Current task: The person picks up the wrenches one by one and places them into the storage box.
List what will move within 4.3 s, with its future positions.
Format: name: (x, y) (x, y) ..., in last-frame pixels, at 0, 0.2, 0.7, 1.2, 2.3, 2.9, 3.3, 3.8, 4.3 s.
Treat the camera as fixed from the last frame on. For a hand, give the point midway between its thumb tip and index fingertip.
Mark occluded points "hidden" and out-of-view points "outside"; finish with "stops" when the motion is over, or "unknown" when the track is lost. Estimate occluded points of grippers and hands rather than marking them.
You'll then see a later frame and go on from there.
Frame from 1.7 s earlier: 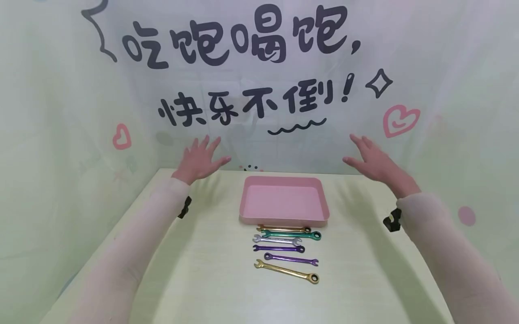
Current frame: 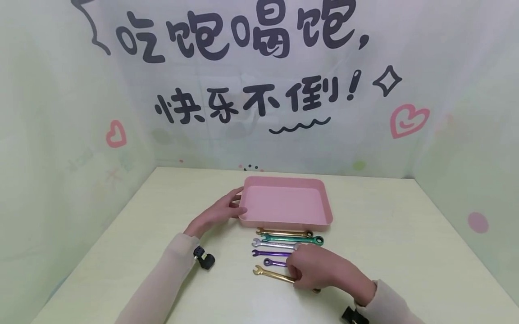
gold ratchet wrench: (286, 278) (286, 278) (286, 270) (286, 261) (297, 198) (303, 176) (307, 175) (311, 178) (312, 186)
right hand: (290, 281) (291, 281) (294, 272) (296, 264) (299, 210) (299, 187) (301, 184) (304, 184) (304, 191)

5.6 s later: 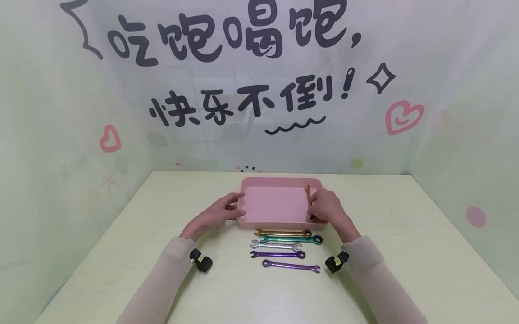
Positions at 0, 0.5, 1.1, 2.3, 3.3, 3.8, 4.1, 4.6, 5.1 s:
purple ratchet wrench: (291, 265) (291, 265) (291, 265) (291, 265) (288, 262) (289, 250) (290, 219) (295, 186) (304, 179)
right hand: (299, 209) (301, 209) (299, 205) (283, 268) (285, 260) (283, 249) (283, 222) (285, 185) (296, 178)

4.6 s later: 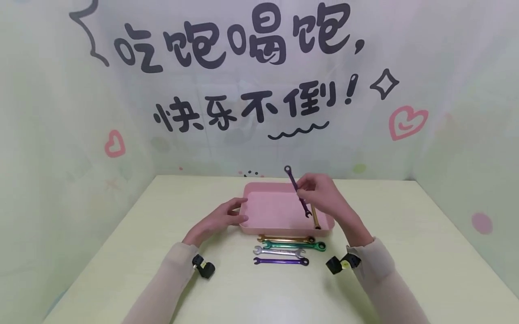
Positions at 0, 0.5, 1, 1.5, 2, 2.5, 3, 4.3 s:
purple ratchet wrench: (298, 192) (308, 184) (308, 187) (308, 190) (311, 190) (311, 192) stops
right hand: (289, 190) (299, 183) (300, 184) (299, 187) (302, 188) stops

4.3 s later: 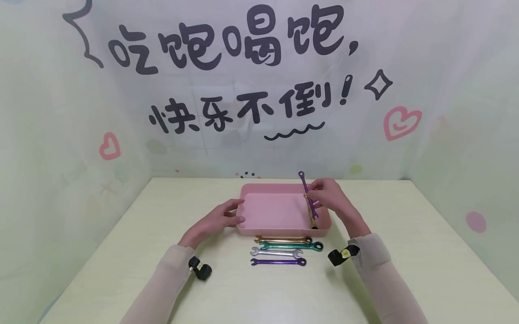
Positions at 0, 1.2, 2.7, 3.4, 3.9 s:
purple ratchet wrench: (308, 195) (303, 206) (300, 211) stops
right hand: (299, 192) (295, 201) (295, 208) (295, 203) (285, 221)

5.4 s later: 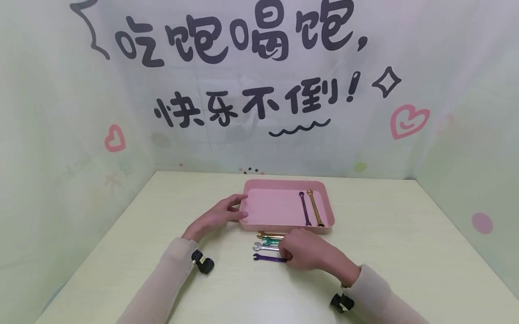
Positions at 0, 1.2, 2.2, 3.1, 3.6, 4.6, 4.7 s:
dark purple ratchet wrench: (281, 259) (279, 256) (284, 240) (289, 225) (289, 213) (291, 195) (290, 193)
right hand: (284, 258) (282, 257) (282, 245) (285, 230) (286, 220) (285, 200) (285, 198)

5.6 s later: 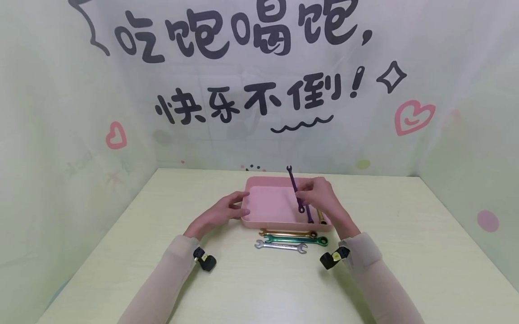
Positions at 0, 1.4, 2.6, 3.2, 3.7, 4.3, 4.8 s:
dark purple ratchet wrench: (295, 189) (298, 205) stops
right hand: (289, 192) (292, 206) (292, 205) (283, 205) (285, 234) (277, 248) (278, 248)

